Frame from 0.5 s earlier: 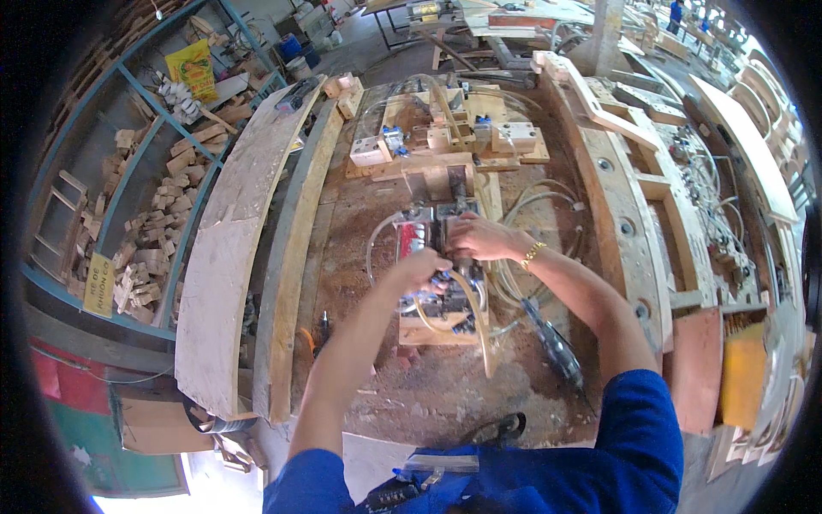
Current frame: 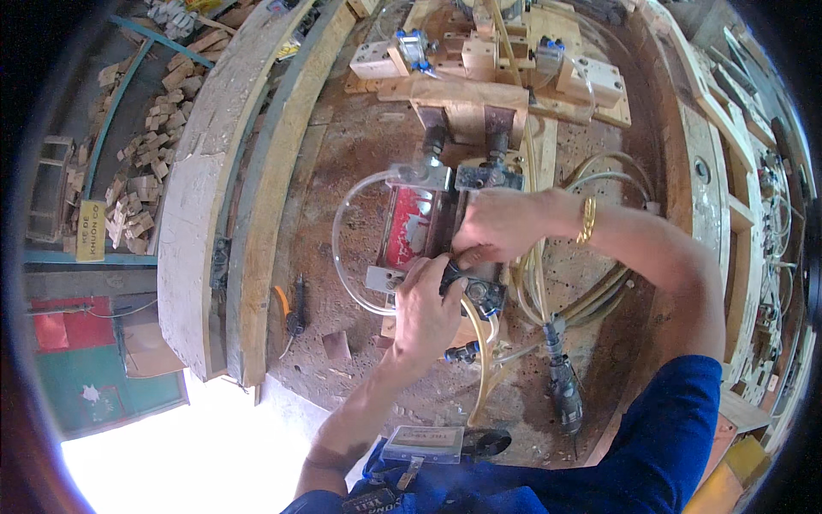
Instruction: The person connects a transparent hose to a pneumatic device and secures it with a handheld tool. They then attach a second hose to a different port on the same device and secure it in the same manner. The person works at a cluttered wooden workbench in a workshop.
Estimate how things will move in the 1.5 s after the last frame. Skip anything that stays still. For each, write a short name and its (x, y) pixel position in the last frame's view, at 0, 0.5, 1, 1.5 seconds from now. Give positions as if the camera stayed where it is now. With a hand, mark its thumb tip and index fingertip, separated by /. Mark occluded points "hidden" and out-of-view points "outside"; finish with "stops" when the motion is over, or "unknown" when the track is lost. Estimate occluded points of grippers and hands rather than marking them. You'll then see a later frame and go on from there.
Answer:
yellowish translucent hose: (484, 350) (484, 350) (465, 294) (487, 332)
left hand: (460, 281)/(446, 257) (450, 282)/(443, 253) (462, 268)/(466, 223) (429, 378)/(432, 364)
right hand: (466, 267)/(473, 252) (507, 316)/(512, 306) (416, 349)/(430, 354) (466, 406)/(481, 384)

